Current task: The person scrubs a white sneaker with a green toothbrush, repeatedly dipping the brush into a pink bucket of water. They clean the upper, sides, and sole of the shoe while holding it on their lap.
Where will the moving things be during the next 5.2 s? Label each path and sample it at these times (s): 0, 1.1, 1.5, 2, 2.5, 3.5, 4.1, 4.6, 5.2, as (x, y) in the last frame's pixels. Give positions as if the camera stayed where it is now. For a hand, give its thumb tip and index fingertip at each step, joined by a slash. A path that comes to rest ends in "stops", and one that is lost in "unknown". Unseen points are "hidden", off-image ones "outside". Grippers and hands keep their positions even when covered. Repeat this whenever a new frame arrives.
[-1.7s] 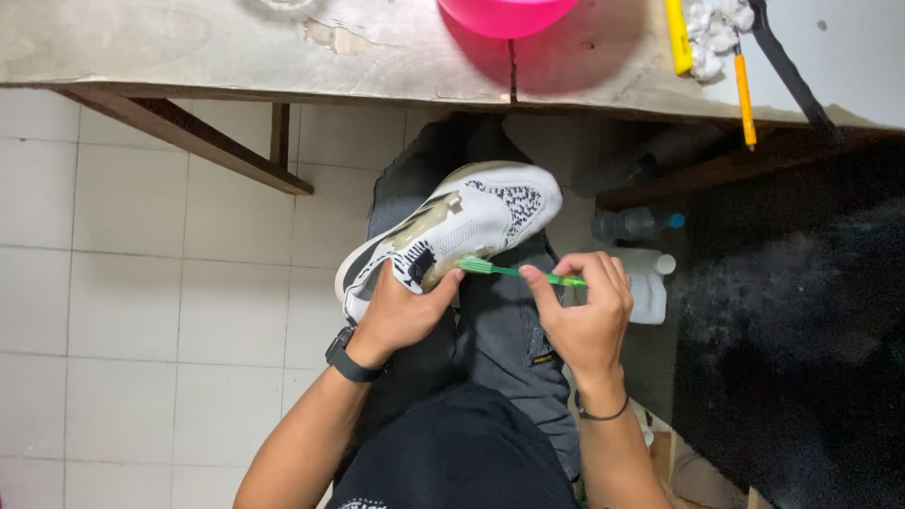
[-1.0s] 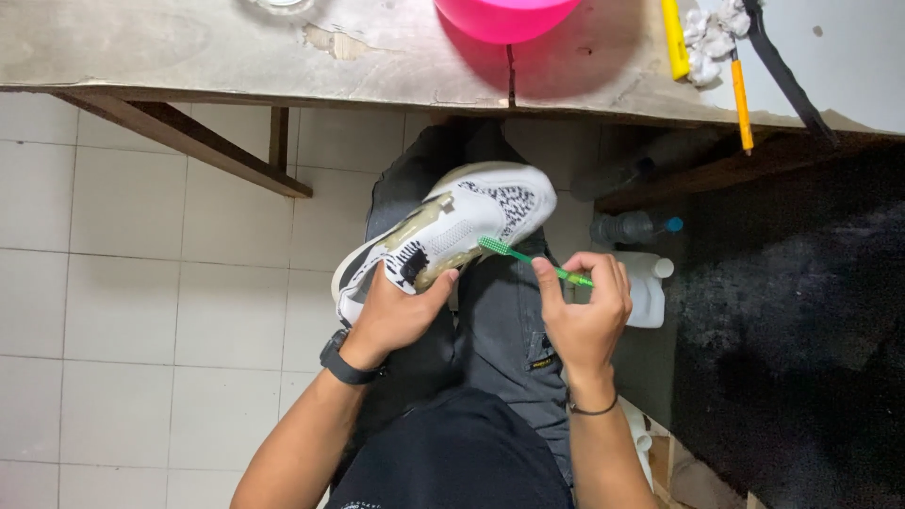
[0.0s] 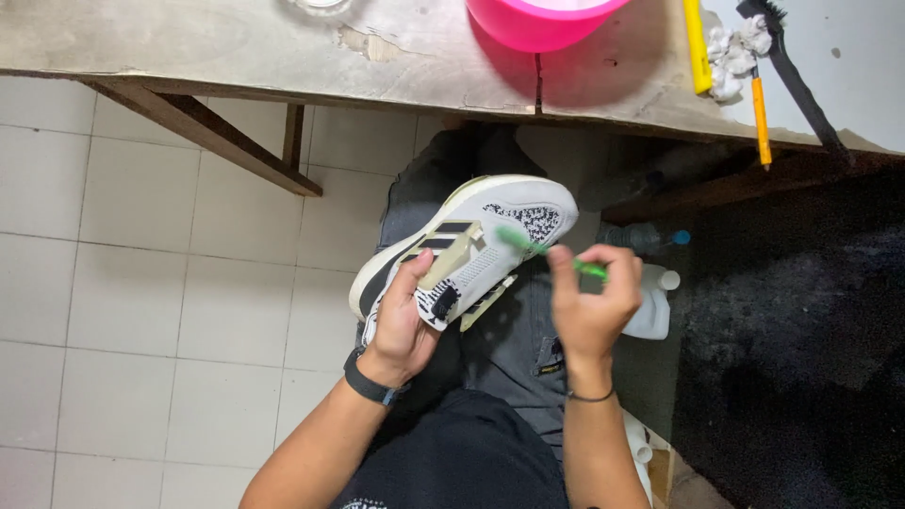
white patterned sneaker: (470, 246) (469, 245) (464, 242) (456, 238) (481, 250) (476, 266) (457, 264) (457, 260) (468, 258)
green toothbrush: (554, 254) (526, 280) (538, 258) (563, 225) outside (694, 39) (489, 257) (474, 259) (494, 282)
left hand: (428, 244)/(475, 245) (355, 226)/(470, 212) (351, 215)/(473, 205) (343, 196)/(470, 198) (382, 191)/(500, 210) (404, 184)/(508, 232) (405, 179)/(503, 237) (400, 178)/(488, 252) (370, 184)/(507, 217)
right hand: (554, 246)/(581, 263) (518, 270)/(558, 266) (535, 252)/(576, 252) (557, 216)/(608, 226) outside (687, 3)/(788, 22) (475, 270)/(521, 229) (456, 268)/(503, 230) (484, 282)/(528, 262)

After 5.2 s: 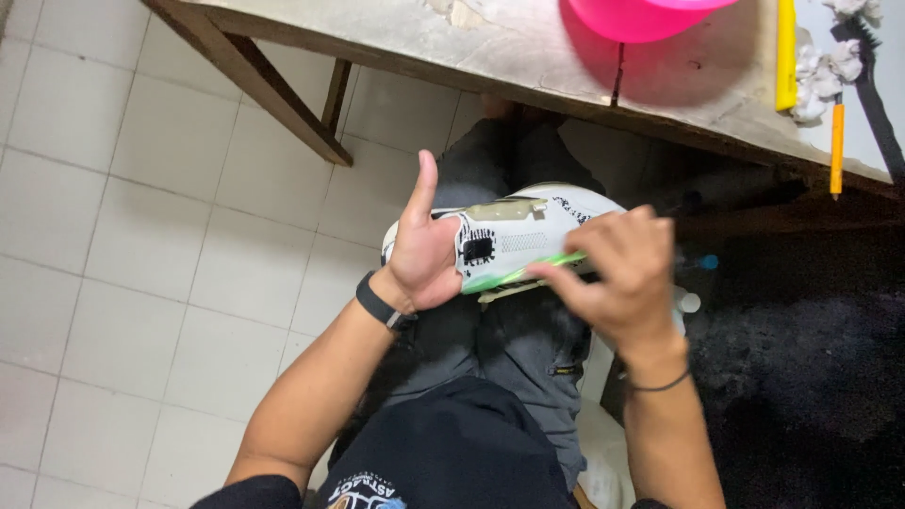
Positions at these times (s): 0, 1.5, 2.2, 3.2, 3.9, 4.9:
white patterned sneaker: (513, 242) (512, 235) (514, 235) (516, 236) (514, 213) (510, 204)
green toothbrush: (532, 270) (532, 259) (567, 232) (533, 255) (561, 243) (573, 222)
left hand: (429, 152)/(557, 206) (453, 146)/(557, 209) (450, 146)/(559, 211) (444, 150)/(561, 208) (370, 172)/(519, 171) (376, 153)/(526, 168)
right hand: (522, 269)/(569, 255) (517, 252)/(561, 236) (554, 234)/(608, 215) (520, 255)/(566, 235) (549, 238)/(596, 233) (567, 215)/(612, 212)

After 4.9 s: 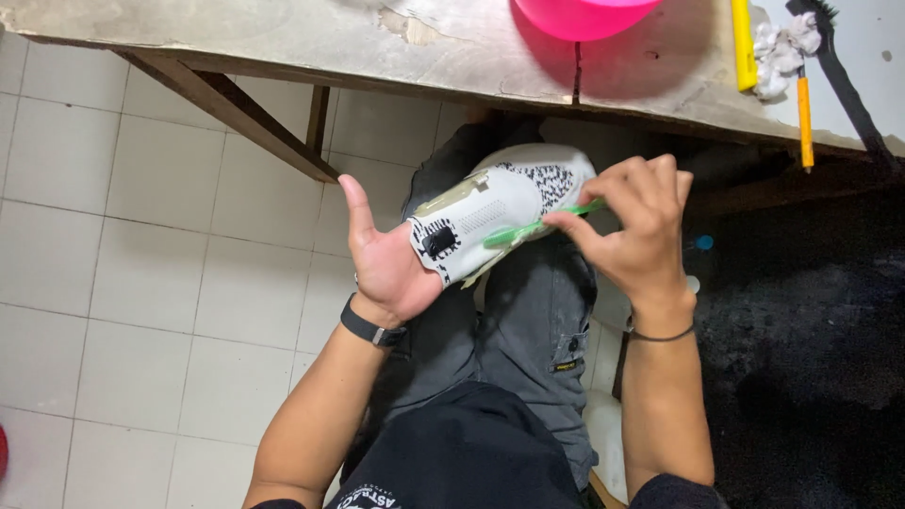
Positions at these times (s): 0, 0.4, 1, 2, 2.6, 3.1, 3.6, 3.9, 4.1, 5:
white patterned sneaker: (482, 212) (474, 214) (488, 226) (479, 219) (496, 230) (492, 227) (489, 217) (483, 207) (474, 204) (485, 216)
green toothbrush: (549, 222) (645, 189) outside (507, 250) (527, 258) (525, 252) (499, 267) (490, 276) (485, 293) (488, 305)
left hand: (344, 177)/(494, 174) (323, 186)/(474, 169) (343, 205)/(474, 189) (351, 200)/(478, 185) (367, 191)/(510, 190) (358, 190)/(506, 186) (344, 202)/(488, 175) (334, 223)/(468, 175) (337, 250)/(457, 183) (350, 269)/(472, 203)
right hand: (541, 216)/(586, 208) (633, 185)/(700, 184) outside (499, 244)/(547, 233) (516, 251)/(563, 230) (511, 248)/(560, 227) (494, 259)/(535, 251) (493, 268)/(532, 267) (484, 294)/(524, 300) (491, 302)/(524, 315)

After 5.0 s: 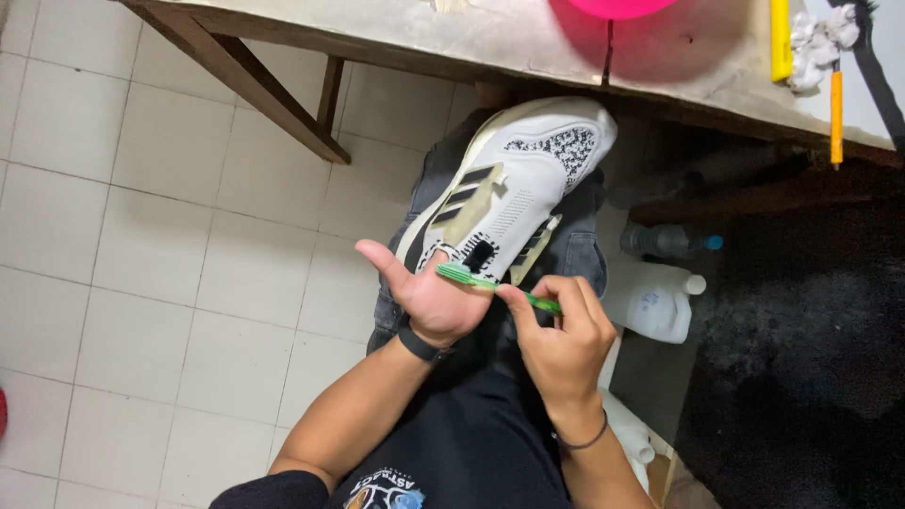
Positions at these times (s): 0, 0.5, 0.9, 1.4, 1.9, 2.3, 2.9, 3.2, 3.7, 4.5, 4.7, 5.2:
white patterned sneaker: (505, 197) (496, 193) (508, 198) (515, 207) (526, 220) (526, 227) (524, 221) (519, 218) (525, 216) (531, 218) (524, 212) (520, 221)
green toothbrush: (501, 288) (526, 293) (510, 289) (548, 274) (574, 253) (545, 268) (563, 241) (572, 227) (538, 254) (539, 263) (584, 231) (791, 99)
left hand: (364, 244)/(492, 183) (355, 243)/(477, 169) (366, 243)/(489, 176) (374, 232)/(502, 178) (383, 202)/(535, 182) (402, 183)/(553, 189) (421, 169)/(554, 191) (418, 160)/(551, 188) (421, 152)/(560, 181) (395, 172)/(548, 178) (384, 170)/(539, 171) (460, 231)/(518, 192)
right hand: (504, 286)/(536, 300) (515, 292)/(559, 303) (507, 289)/(549, 302) (544, 272)/(585, 282) (565, 248)/(603, 246) (535, 264)/(574, 254) (550, 242)/(597, 210) (557, 224)/(607, 198) (526, 258)/(564, 236) (531, 259)/(567, 245) (574, 226)/(611, 219) (786, 87)/(886, 101)

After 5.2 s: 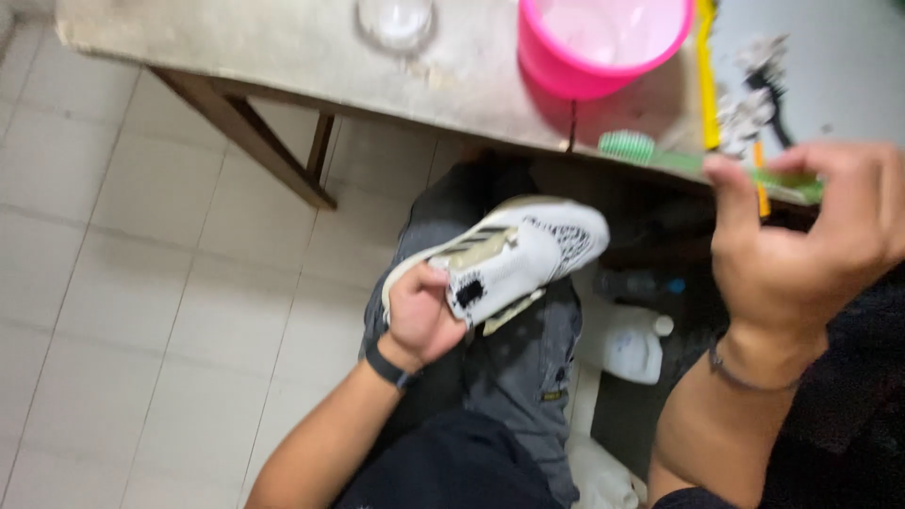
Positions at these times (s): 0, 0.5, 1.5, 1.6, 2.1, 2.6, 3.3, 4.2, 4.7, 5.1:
green toothbrush: (714, 168) outside (542, 303) (512, 305) (498, 304) (504, 304) (542, 283) (506, 300) (497, 299) (538, 272)
left hand: (448, 274)/(499, 239) (454, 267)/(500, 252) (384, 253)/(503, 247) (386, 259)/(502, 244) (374, 269)/(496, 244) (370, 262)/(497, 247) (370, 252)/(501, 243) (373, 252)/(504, 242) (371, 265)/(494, 242) (368, 268)/(499, 246)
right hand: (708, 160)/(784, 172) outside (540, 296)/(578, 303) (512, 299)/(546, 307) (495, 301)/(534, 305) (501, 298)/(536, 300) (537, 277)/(570, 282) (502, 296)/(540, 293) (496, 296)/(531, 297) (535, 267)/(572, 271)

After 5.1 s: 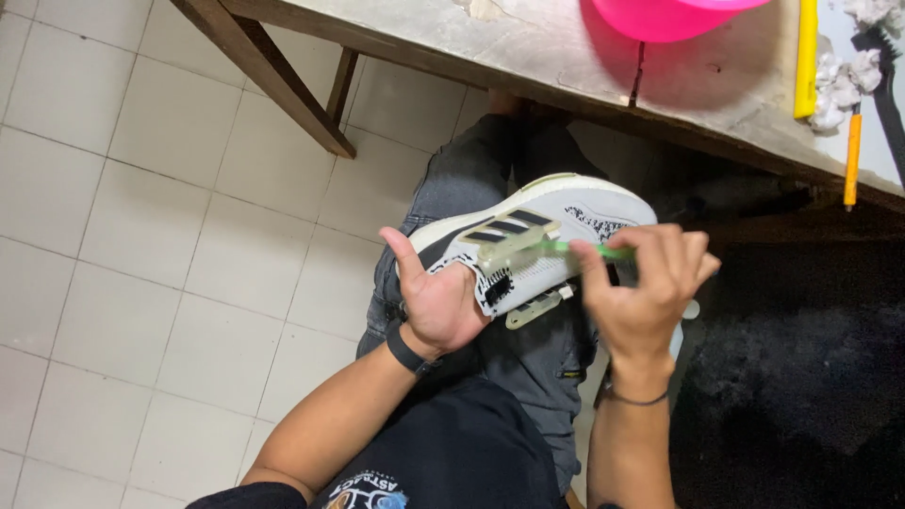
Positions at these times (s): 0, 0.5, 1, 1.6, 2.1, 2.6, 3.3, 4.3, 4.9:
green toothbrush: (573, 249) (563, 255) (548, 262) (548, 264) (544, 270) (617, 253) (527, 289) (590, 254) (578, 265)
right hand: (570, 243)/(611, 251) (559, 249)/(603, 256) (543, 258)/(587, 265) (545, 257)/(585, 268) (543, 266)/(579, 276) (608, 241)/(647, 255) (521, 285)/(561, 288) (587, 250)/(628, 262) (576, 257)/(611, 266)

